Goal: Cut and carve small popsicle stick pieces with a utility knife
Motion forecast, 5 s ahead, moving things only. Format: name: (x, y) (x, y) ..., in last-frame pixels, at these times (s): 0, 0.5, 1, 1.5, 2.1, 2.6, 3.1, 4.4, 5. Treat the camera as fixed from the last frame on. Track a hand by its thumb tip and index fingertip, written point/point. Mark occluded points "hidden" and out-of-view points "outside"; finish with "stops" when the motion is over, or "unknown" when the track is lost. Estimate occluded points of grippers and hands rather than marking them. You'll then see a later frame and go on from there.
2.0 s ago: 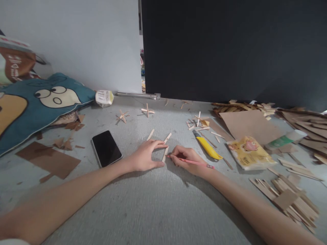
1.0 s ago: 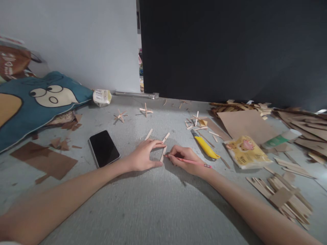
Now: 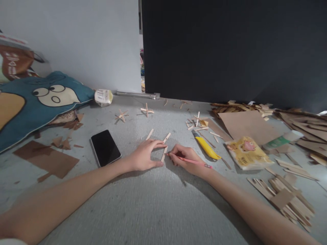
left hand: (164, 165)/(167, 145) (164, 165)/(167, 146) (164, 165)/(167, 146) (164, 165)/(167, 146) (165, 165)/(167, 146) (164, 165)/(167, 146) (165, 165)/(167, 146) (164, 166)/(167, 146) (164, 164)/(169, 139)
right hand: (168, 155)/(174, 159) (168, 156)/(174, 160) (169, 157)/(174, 161) (169, 158)/(175, 161) (169, 158)/(175, 161) (169, 157)/(175, 161) (168, 156)/(174, 160) (169, 156)/(174, 160) (174, 148)/(177, 153)

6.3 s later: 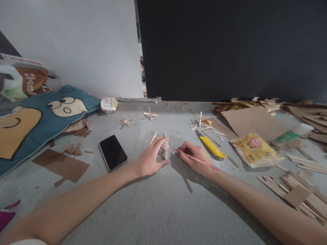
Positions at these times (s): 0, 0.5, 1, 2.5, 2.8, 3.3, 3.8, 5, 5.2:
pink pencil: (196, 159) (190, 163) (189, 163) (187, 157) (186, 157) (186, 157) (190, 150) (188, 147) (189, 148)
short popsicle stick piece: (166, 151) (163, 148) (160, 154) (160, 150) (159, 149) (159, 149) (162, 152) stops
short popsicle stick piece: (166, 139) (167, 140) (166, 139) (166, 139) (166, 139) (166, 140) (173, 144) (174, 152) (174, 152)
left hand: (168, 161)/(170, 140) (165, 157)/(168, 140) (163, 156)/(172, 146) (165, 155)/(169, 143) (165, 154)/(168, 142) (163, 153)/(168, 142) (167, 159)/(173, 147) (167, 161)/(175, 151) (167, 161)/(175, 151)
right hand: (178, 150)/(181, 154) (176, 155)/(174, 153) (176, 154)/(171, 151) (177, 154)/(169, 153) (177, 153)/(167, 152) (177, 153)/(168, 153) (182, 148)/(176, 145) (181, 146)/(179, 143) (182, 146)/(179, 144)

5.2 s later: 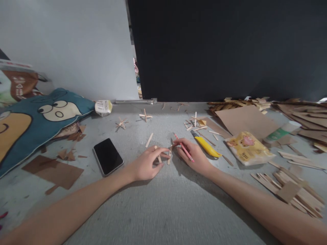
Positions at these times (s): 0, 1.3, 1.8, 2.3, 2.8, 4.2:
pink pencil: (184, 149) (183, 149) (181, 151) (182, 151) (182, 151) (167, 158)
short popsicle stick piece: (158, 157) (156, 154) (156, 155) (156, 155) (153, 150) (156, 138)
short popsicle stick piece: (170, 154) (170, 151) (149, 139) (149, 139) hidden hidden
left hand: (163, 163)/(171, 153) (160, 159)/(167, 149) (160, 159)/(167, 149) (160, 160)/(167, 149) (155, 147)/(150, 128) (160, 146)/(159, 132)
right hand: (178, 148)/(174, 145) (178, 150)/(173, 146) (177, 154)/(169, 149) (177, 154)/(170, 151) (176, 154)/(170, 151) (178, 153)/(167, 145)

